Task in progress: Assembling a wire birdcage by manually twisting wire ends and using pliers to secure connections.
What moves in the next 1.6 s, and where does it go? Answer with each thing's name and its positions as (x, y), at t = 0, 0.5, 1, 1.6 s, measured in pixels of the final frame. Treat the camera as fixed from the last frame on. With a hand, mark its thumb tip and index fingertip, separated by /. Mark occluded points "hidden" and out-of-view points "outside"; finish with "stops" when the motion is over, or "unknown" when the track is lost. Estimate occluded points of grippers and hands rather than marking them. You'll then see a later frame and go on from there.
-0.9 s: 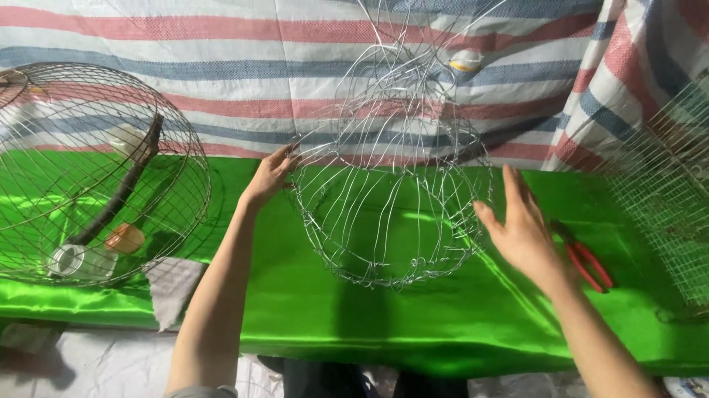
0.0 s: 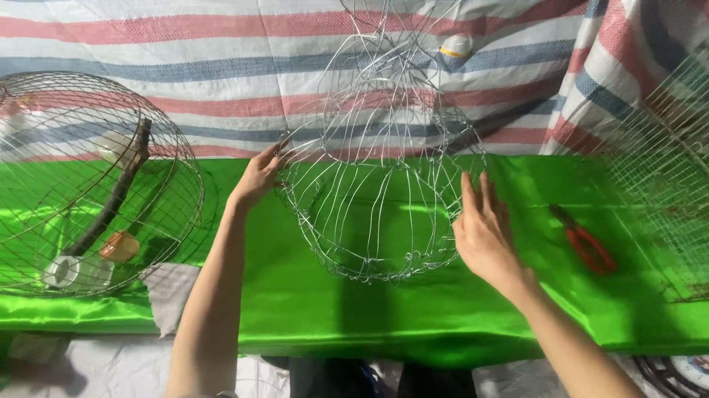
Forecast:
left hand: (281, 155)/(286, 140) (283, 154)/(288, 137) (282, 154)/(288, 137) (257, 154)/(256, 135)
right hand: (460, 220)/(464, 174) (442, 242)/(437, 219) (440, 257)/(428, 241) (487, 257)/(466, 245)

